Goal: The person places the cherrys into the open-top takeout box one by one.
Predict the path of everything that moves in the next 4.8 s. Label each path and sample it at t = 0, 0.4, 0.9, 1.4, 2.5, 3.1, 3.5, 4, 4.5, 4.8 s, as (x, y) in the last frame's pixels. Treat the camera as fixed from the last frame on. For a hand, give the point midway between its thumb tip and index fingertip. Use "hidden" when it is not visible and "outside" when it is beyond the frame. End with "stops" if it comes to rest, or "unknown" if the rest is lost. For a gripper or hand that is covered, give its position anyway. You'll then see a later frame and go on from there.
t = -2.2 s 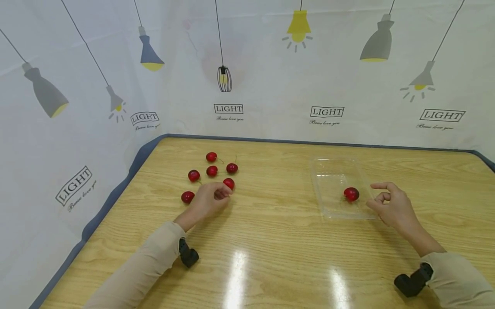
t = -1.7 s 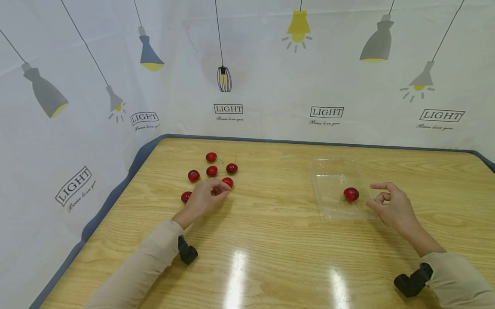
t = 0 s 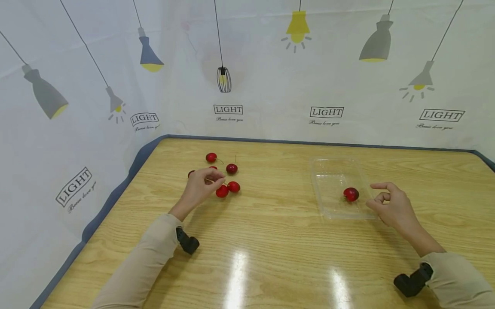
pair of red cherries joined at the stem: (228, 190) (230, 189) (232, 186) (238, 182) (266, 175) (275, 175) (282, 179) (291, 180) (297, 182) (301, 182)
left hand: (227, 177) (229, 177) (231, 172) (238, 168) (264, 159) (275, 159) (281, 162) (292, 163) (300, 167) (302, 168)

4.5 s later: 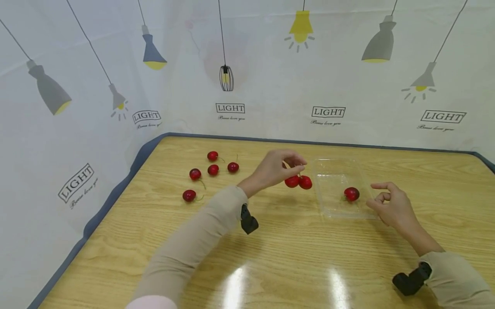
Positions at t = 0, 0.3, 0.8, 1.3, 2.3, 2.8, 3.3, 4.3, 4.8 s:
pair of red cherries joined at the stem: (299, 181) (303, 181) (307, 172) (312, 162) (329, 168) (333, 171) (341, 176) (344, 181) (342, 181)
left hand: (302, 166) (304, 167) (309, 159) (313, 148) (330, 153) (334, 157) (340, 161) (341, 166) (340, 166)

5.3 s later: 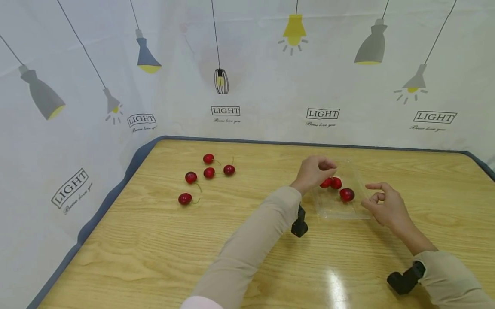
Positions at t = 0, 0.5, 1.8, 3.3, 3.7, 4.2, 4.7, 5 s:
left hand: (332, 169) (331, 171) (313, 162) (266, 173) (248, 174) (225, 172) (209, 176) (205, 178)

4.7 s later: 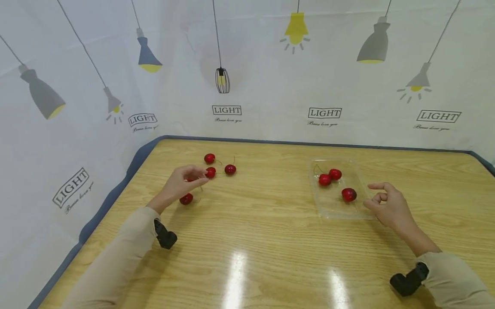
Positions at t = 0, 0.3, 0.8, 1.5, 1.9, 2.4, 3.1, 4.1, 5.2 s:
left hand: (210, 176) (206, 178) (204, 185) (204, 191) stops

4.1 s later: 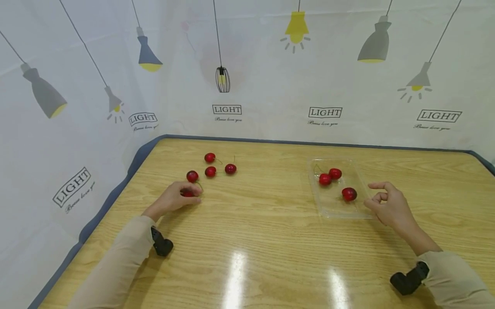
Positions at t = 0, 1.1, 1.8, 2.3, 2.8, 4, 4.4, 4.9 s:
dark red cherry: (188, 195) (186, 197) (187, 201) (191, 203) (193, 202) (202, 196) (204, 194) (207, 192)
left hand: (205, 194) (203, 192) (202, 188) (203, 187) (202, 186) (204, 184) (206, 181) (209, 180)

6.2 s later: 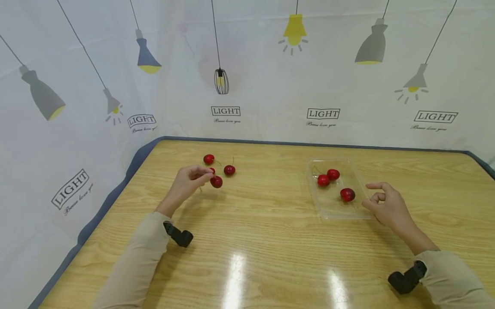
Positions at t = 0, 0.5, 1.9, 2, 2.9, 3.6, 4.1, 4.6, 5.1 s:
dark red cherry: (217, 182) (220, 171) (248, 157) (250, 156) (279, 150) (297, 147) (314, 147) (326, 156) (338, 165)
left hand: (215, 173) (218, 162) (246, 148) (249, 147) (280, 141) (299, 136) (316, 136) (326, 146) (338, 154)

